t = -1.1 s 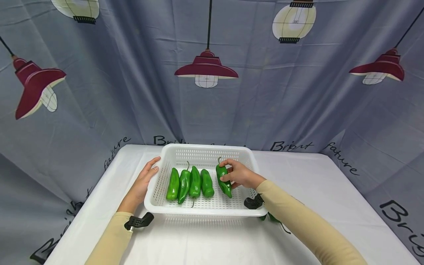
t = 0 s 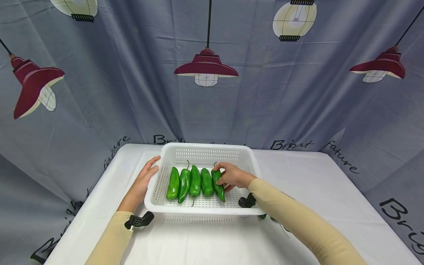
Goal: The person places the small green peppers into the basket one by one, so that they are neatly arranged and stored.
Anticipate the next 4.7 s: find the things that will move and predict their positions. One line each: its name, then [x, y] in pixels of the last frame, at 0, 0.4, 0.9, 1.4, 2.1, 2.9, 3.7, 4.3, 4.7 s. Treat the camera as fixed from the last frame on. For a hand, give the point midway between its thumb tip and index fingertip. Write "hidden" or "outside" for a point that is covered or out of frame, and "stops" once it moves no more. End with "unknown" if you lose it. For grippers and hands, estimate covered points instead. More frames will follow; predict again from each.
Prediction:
right hand: [218, 178] [218, 180] [218, 182] [219, 182] [223, 176] [251, 155] [279, 162] [282, 175] [283, 185]

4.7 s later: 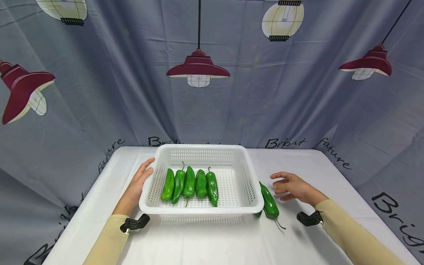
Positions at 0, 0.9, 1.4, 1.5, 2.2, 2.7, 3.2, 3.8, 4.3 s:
plump green pepper: [268, 202] [268, 202] [268, 202] [268, 202] [267, 203] [266, 202] [266, 201] [270, 187] [267, 179]
right hand: [277, 183] [270, 192] [268, 193] [268, 193] [264, 195] [264, 194] [265, 193] [270, 179] [267, 169]

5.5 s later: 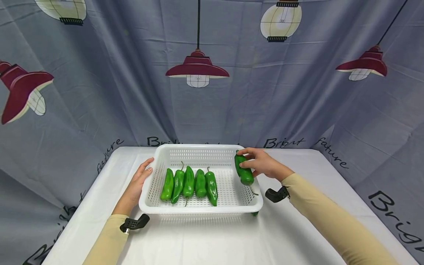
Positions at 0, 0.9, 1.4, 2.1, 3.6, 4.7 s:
plump green pepper: [244, 169] [228, 172] [225, 173] [223, 175] [221, 184] [221, 184]
right hand: [242, 161] [227, 163] [224, 165] [223, 167] [222, 176] [222, 175]

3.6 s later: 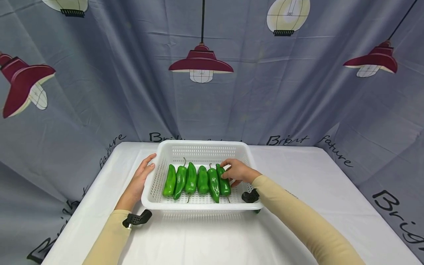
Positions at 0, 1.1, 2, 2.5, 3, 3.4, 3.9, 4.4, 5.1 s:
right hand: [225, 173] [225, 172] [243, 155] [264, 158] [268, 170] [262, 180] [259, 186] [256, 186] [252, 184]

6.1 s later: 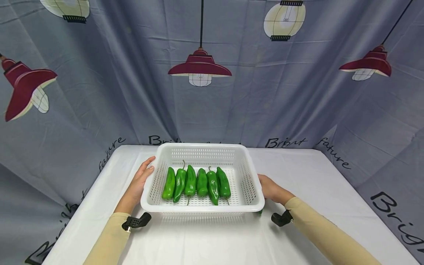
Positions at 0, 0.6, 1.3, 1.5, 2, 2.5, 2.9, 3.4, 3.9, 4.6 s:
dark green pepper: [259, 211] [261, 188] [265, 172] [264, 169] [258, 165] [248, 167] [240, 169] [233, 172] [231, 174] [230, 179]
right hand: [250, 186] [258, 176] [264, 161] [263, 158] [258, 155] [247, 156] [239, 157] [232, 162] [229, 164] [229, 169]

